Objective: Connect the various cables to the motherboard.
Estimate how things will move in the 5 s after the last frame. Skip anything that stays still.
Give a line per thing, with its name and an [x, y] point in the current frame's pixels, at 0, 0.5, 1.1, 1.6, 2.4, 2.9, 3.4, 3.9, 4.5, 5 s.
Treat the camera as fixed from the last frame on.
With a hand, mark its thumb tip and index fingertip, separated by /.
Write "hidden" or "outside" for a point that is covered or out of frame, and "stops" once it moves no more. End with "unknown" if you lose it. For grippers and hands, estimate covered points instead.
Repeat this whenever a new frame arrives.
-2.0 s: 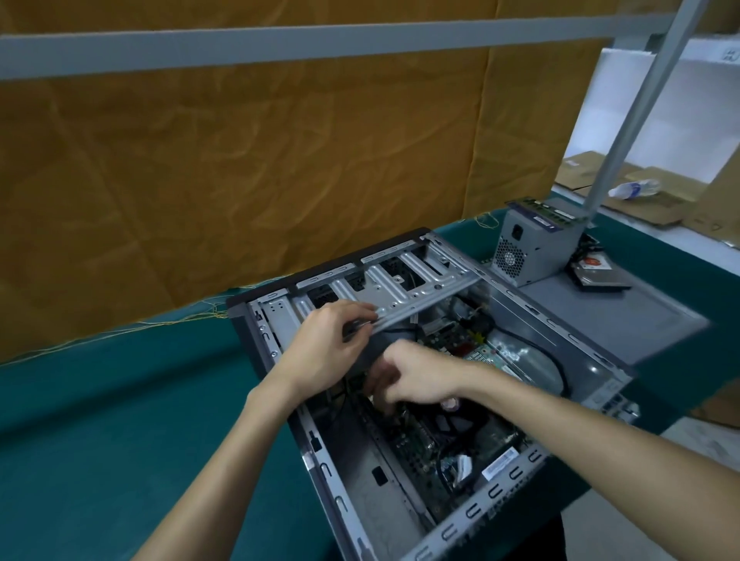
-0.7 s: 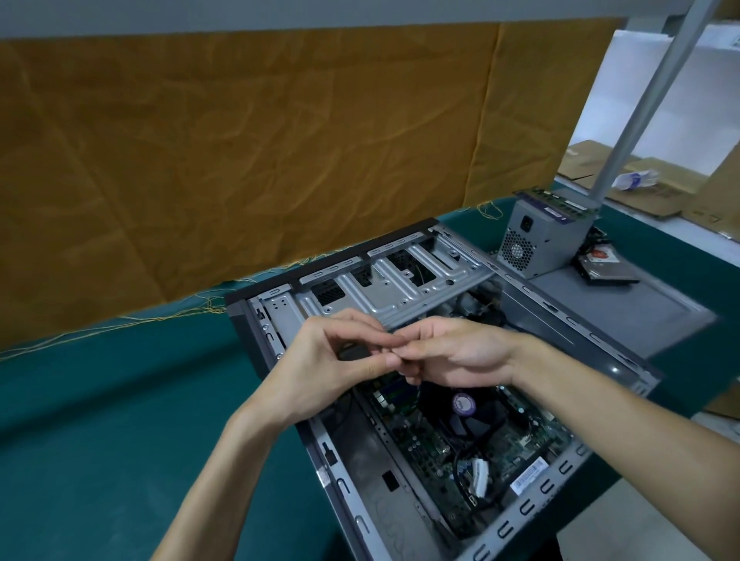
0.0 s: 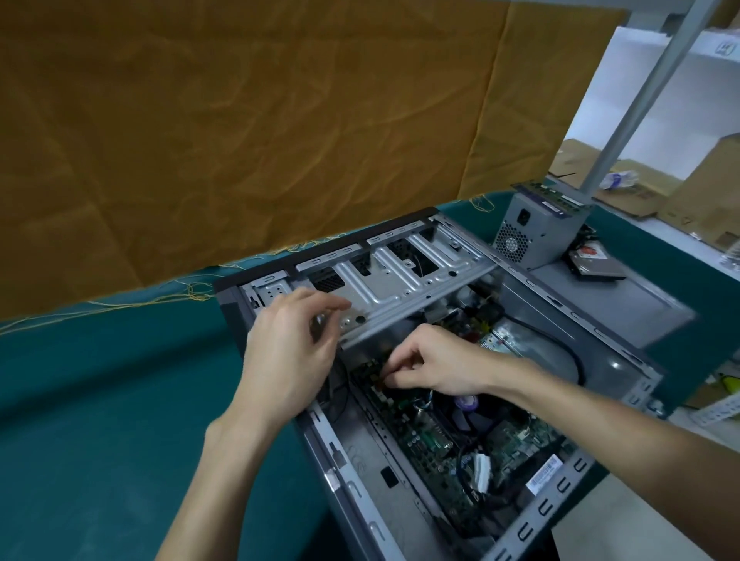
right hand: [387, 378]/[382, 382] [397, 405]/[388, 406] [397, 419]/[393, 413] [402, 420]/[401, 411] [404, 423]/[414, 413] [402, 419]/[403, 409] [403, 421]/[415, 412] [403, 419]/[413, 407] [405, 419]/[415, 411] [407, 421]/[419, 411]

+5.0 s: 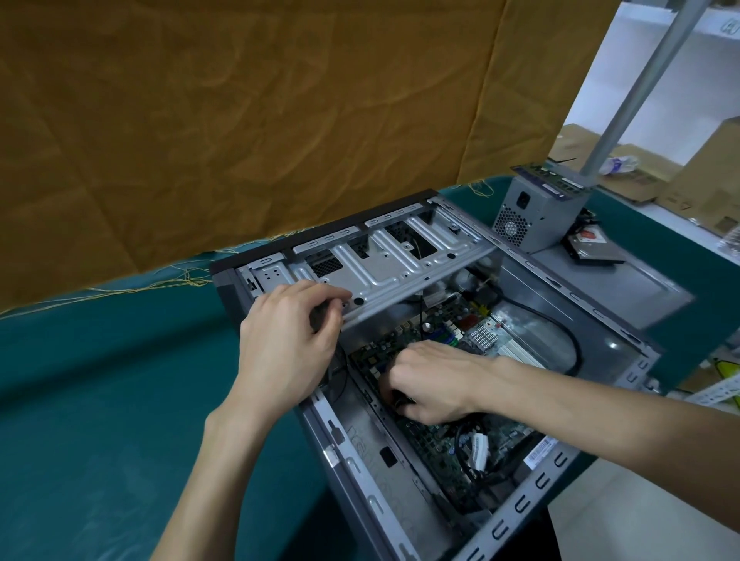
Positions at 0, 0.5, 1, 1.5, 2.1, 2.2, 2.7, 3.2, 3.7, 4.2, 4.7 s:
left hand: [334, 296]/[349, 295] [334, 296]/[349, 295] [334, 296]/[349, 295] [335, 295]/[349, 296] [337, 298]/[350, 300] [337, 297]/[350, 300] [392, 397]/[385, 389] [396, 405]/[385, 383] [389, 376]/[397, 375] [406, 306]/[418, 269] [403, 294]/[408, 257]
right hand: [406, 401]/[418, 391] [402, 401]/[413, 390] [401, 401]/[415, 392] [405, 406]/[415, 393] [395, 401]/[392, 395] [397, 401]/[406, 393] [454, 316]/[453, 323] [506, 272]/[523, 248] [547, 289]/[531, 249] [574, 302]/[551, 261] [558, 289]/[554, 245]

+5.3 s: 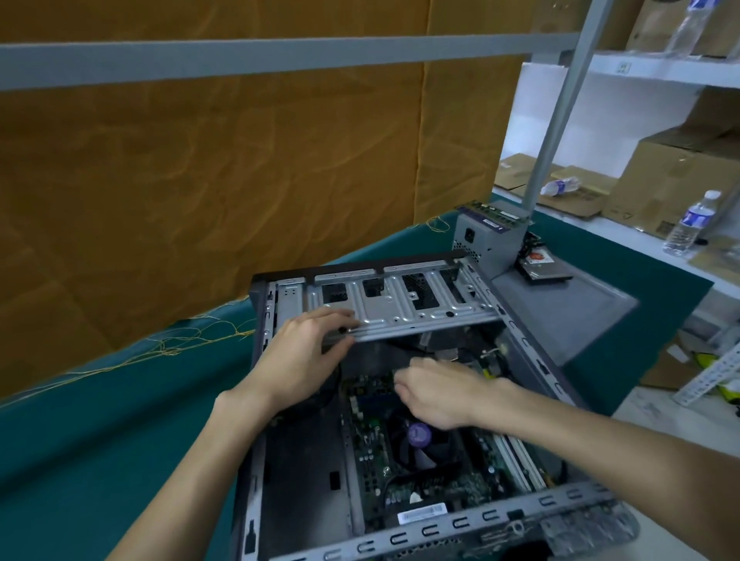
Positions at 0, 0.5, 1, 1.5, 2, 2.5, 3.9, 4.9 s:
cable with green connector: hidden hidden [370, 349] [404, 334] [390, 351] [375, 395] [348, 385] hidden
left hand: [352, 335]/[360, 321] [350, 340]/[361, 318] [351, 331]/[363, 326] [397, 330]/[402, 325] [381, 342]/[397, 343] [334, 397]/[354, 399] [307, 320]/[320, 306] [302, 324]/[315, 316]
right hand: [404, 387]/[410, 392] [379, 389]/[390, 384] [375, 346]/[371, 358] [400, 332]/[372, 342] [393, 353]/[388, 362] [383, 394]/[386, 404] [357, 386]/[355, 389] [366, 387]/[365, 390]

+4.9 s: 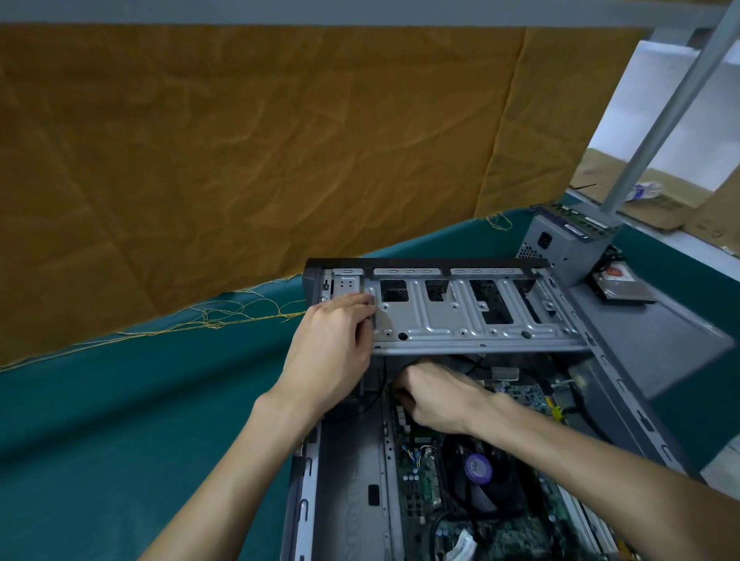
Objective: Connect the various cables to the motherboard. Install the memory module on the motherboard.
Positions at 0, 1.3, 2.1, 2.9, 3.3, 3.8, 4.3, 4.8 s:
left hand: [361, 324]/[374, 316] [363, 324]/[376, 309] [364, 323]/[377, 308] [362, 323]/[373, 313] [366, 323]/[375, 310] [435, 326]/[416, 333] [490, 341]/[496, 290] [490, 300]/[472, 254]
right hand: [416, 396]/[414, 399] [404, 388]/[400, 384] [404, 392]/[403, 383] [418, 442]/[430, 444] [418, 439]/[428, 440] [476, 352]/[479, 354] [553, 316]/[574, 286] [573, 241]/[570, 258]

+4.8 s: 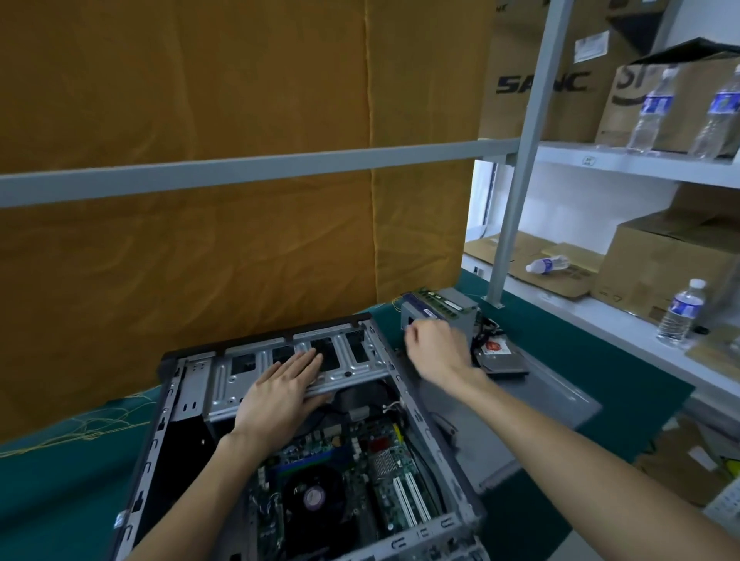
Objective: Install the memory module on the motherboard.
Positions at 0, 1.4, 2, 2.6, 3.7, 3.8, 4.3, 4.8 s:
blue memory module: [421, 308] [326, 349] [302, 397] [318, 367] [295, 457] stops
left hand: [330, 389]/[321, 345] [305, 344]/[311, 348] [279, 327]/[271, 360] [286, 371]/[282, 405] [228, 507]/[264, 462] [226, 508]/[265, 458] [223, 513]/[265, 455] [222, 514]/[264, 456]
right hand: [407, 326]/[412, 341] [321, 328]/[333, 321] [283, 352]/[289, 378] [315, 323]/[305, 337] [295, 449]/[282, 452] [295, 449]/[280, 450] [293, 449]/[280, 445] [293, 452]/[281, 454]

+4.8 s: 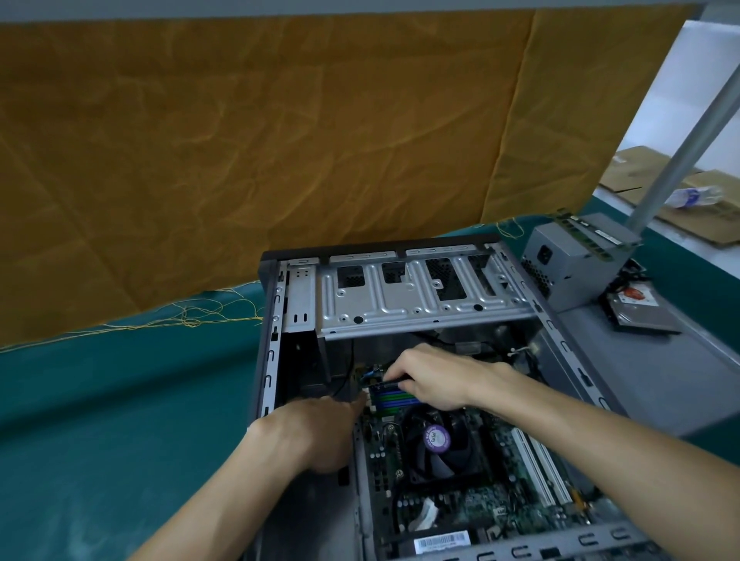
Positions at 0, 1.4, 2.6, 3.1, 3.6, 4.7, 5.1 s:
blue memory module: [392, 386] [412, 387] [407, 388] [425, 381] [425, 382] [414, 384] [416, 386]
left hand: [335, 433]/[371, 379] [363, 404]/[374, 387] [387, 375]/[357, 387] [395, 377]/[355, 393] [401, 376]/[360, 400] [363, 379]/[372, 366] [371, 380]/[373, 370]
right hand: [400, 380]/[384, 378] [450, 376]/[458, 388] [445, 369]/[448, 379] [440, 371]/[475, 368] [437, 373]/[475, 376] [443, 376]/[436, 372] [452, 374]/[447, 379]

